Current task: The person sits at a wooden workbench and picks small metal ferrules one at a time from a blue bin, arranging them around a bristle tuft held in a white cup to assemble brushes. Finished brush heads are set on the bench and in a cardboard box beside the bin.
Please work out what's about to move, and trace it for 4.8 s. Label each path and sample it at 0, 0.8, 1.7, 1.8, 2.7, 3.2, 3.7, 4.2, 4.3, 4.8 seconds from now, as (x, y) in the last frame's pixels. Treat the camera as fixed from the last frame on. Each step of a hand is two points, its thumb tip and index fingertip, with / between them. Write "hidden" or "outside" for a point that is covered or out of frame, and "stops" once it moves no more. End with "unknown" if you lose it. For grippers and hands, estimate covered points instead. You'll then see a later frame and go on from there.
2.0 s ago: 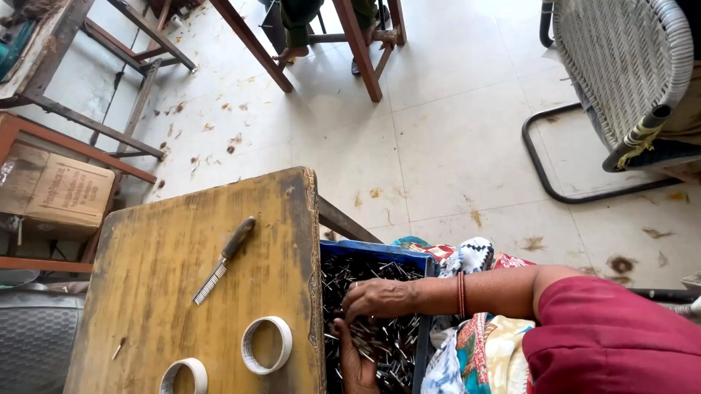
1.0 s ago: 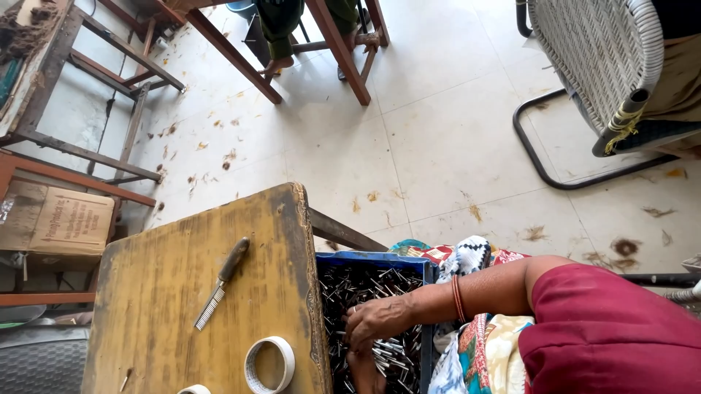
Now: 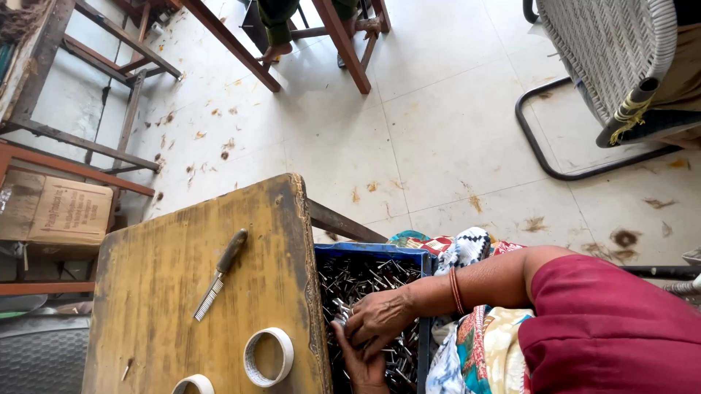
bunch of brown bristle tufts in metal ferrules: (346, 320) (353, 334) (354, 339) (354, 340) (355, 339) (358, 340) (348, 344) (360, 341) stops
left hand: (335, 329)/(349, 313) (341, 327)/(352, 313) (369, 326)/(355, 321) (364, 332)/(358, 328) (360, 329)/(357, 324) (355, 329)/(357, 323) (332, 333)/(337, 326) (361, 326)/(357, 317) (364, 328)/(356, 320) (337, 327)/(343, 317)
right hand: (369, 352)/(356, 345) (365, 348)/(353, 343) (364, 339)/(349, 343) (368, 344)/(357, 349) (359, 336)/(348, 336) (370, 362)/(335, 343) (369, 350)/(356, 352) (375, 363)/(335, 343) (374, 364)/(333, 340) (362, 329)/(341, 327)

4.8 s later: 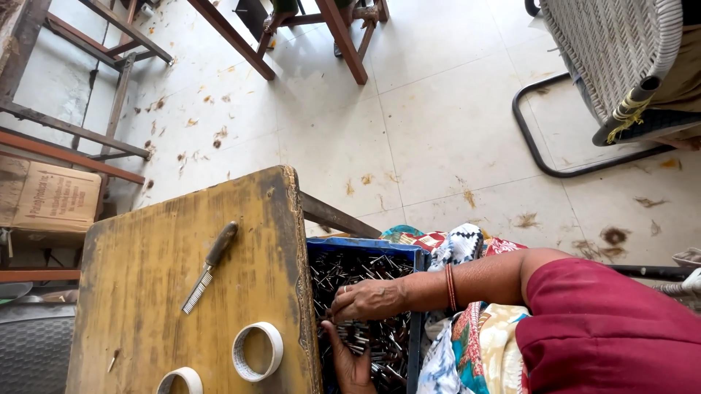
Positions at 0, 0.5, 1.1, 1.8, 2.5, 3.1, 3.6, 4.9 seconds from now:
left hand: (332, 322)/(338, 311) (353, 317)/(340, 311) (370, 324)/(360, 310) (370, 318)/(358, 310) (369, 319)/(359, 312) (337, 318)/(339, 309) (364, 315)/(351, 309) (341, 320)/(347, 312)
right hand: (357, 323)/(336, 322) (349, 319)/(316, 313) (376, 353)/(332, 340) (357, 331)/(341, 328) (356, 328)/(348, 326) (348, 329)/(342, 324) (357, 325)/(343, 329) (359, 323)/(343, 328)

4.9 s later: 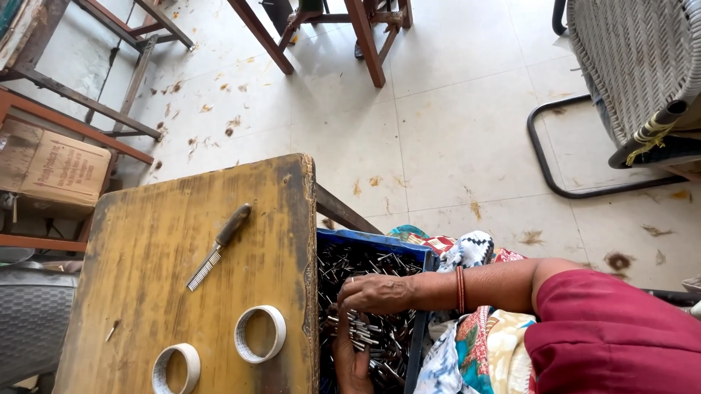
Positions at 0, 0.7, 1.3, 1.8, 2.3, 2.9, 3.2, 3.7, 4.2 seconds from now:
bunch of brown bristle tufts in metal ferrules: (352, 325) (348, 312) (348, 322) (349, 307) (338, 315) (345, 315) (344, 311) (343, 296) (347, 305)
left hand: (340, 311)/(346, 304) (364, 307)/(351, 299) (343, 310)/(344, 302) (367, 301)/(346, 290) (336, 302)/(331, 289) (337, 298)/(340, 292) (336, 289)/(338, 284) (360, 287)/(345, 281) (340, 292)/(340, 283)
right hand: (359, 315)/(344, 318) (355, 312)/(339, 304) (353, 329)/(340, 316) (357, 308)/(345, 301) (335, 300)/(322, 297) (360, 305)/(346, 312) (354, 327)/(336, 317) (339, 301)/(322, 286) (341, 275)/(336, 274)

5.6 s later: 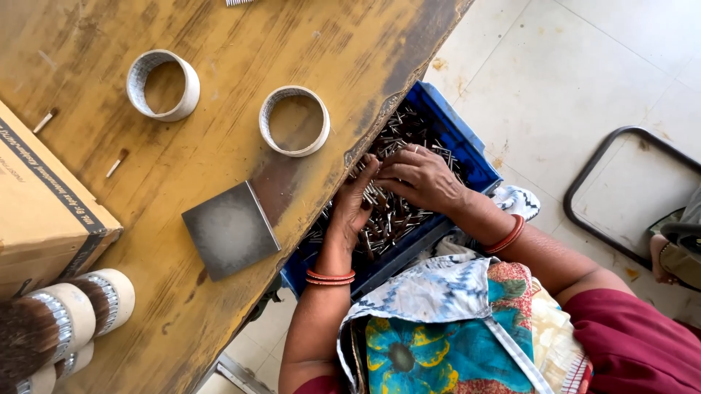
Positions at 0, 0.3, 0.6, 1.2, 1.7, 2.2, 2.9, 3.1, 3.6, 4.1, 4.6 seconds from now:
bunch of brown bristle tufts in metal ferrules: (367, 188) (366, 175) (370, 184) (368, 184) (374, 173) (379, 185) (370, 189) (366, 189) (367, 174) (381, 177) (353, 169)
blue plastic bin of ferrules: (378, 195) (378, 195) (378, 195) (378, 195) (378, 195) (378, 195) (378, 195) (378, 195) (378, 195) (378, 195) (371, 176)
left hand: (375, 166)/(368, 157) (382, 172)/(380, 162) (371, 164)/(366, 154) (379, 167)/(370, 156) (395, 179)/(386, 165) (382, 173)/(380, 154) (389, 190)/(391, 169) (387, 181)/(388, 162) (365, 155)/(374, 151) (389, 170)/(385, 158) (371, 166)/(368, 161)
right hand: (382, 187)/(380, 176) (379, 193)/(373, 185) (385, 181)/(379, 173) (385, 193)/(373, 186) (389, 166)/(393, 165) (396, 173)/(383, 162) (378, 213)/(354, 164) (375, 215)/(350, 166) (388, 205)/(380, 197) (401, 163)/(396, 157) (395, 264)/(387, 242)

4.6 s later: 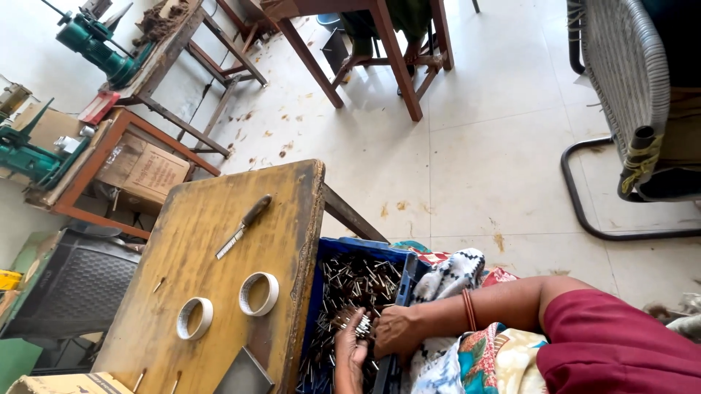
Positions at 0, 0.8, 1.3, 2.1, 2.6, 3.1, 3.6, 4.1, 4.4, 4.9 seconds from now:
bunch of brown bristle tufts in metal ferrules: (352, 323) (361, 316) (344, 324) (319, 324) (336, 308) (327, 309) (325, 308) (322, 309) (322, 309) (343, 306)
left hand: (361, 311)/(359, 309) (372, 306)/(372, 303) (359, 314)/(349, 294) (325, 310)/(327, 304) (359, 303)/(311, 286) (334, 299)/(332, 294) (339, 302)/(332, 297) (337, 299)/(329, 293) (330, 300)/(325, 291) (361, 302)/(330, 285)
right hand: (411, 375)/(395, 360) (400, 367)/(395, 364) (360, 358)/(313, 318) (329, 310)/(324, 307) (335, 313)/(329, 309) (337, 298)/(334, 291) (346, 321)/(336, 316) (342, 323)/(334, 319) (339, 313)/(332, 305) (331, 295)/(330, 290)

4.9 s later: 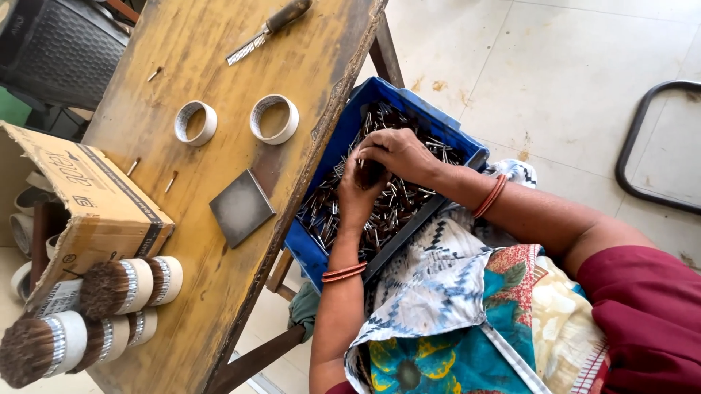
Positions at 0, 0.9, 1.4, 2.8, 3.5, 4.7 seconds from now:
bunch of brown bristle tufts in metal ferrules: (369, 172) (346, 186) (349, 189) (368, 163) (250, 101) (268, 85)
left hand: (388, 175)/(362, 145) (371, 186)/(366, 165) (375, 188)/(368, 165) (392, 178)/(354, 136) (402, 201)/(412, 178) (343, 158)/(346, 157)
right hand: (362, 155)/(362, 150) (365, 213)/(326, 170) (371, 216)/(325, 178) (353, 188)/(353, 164) (228, 115)/(239, 96) (390, 211)/(381, 188)

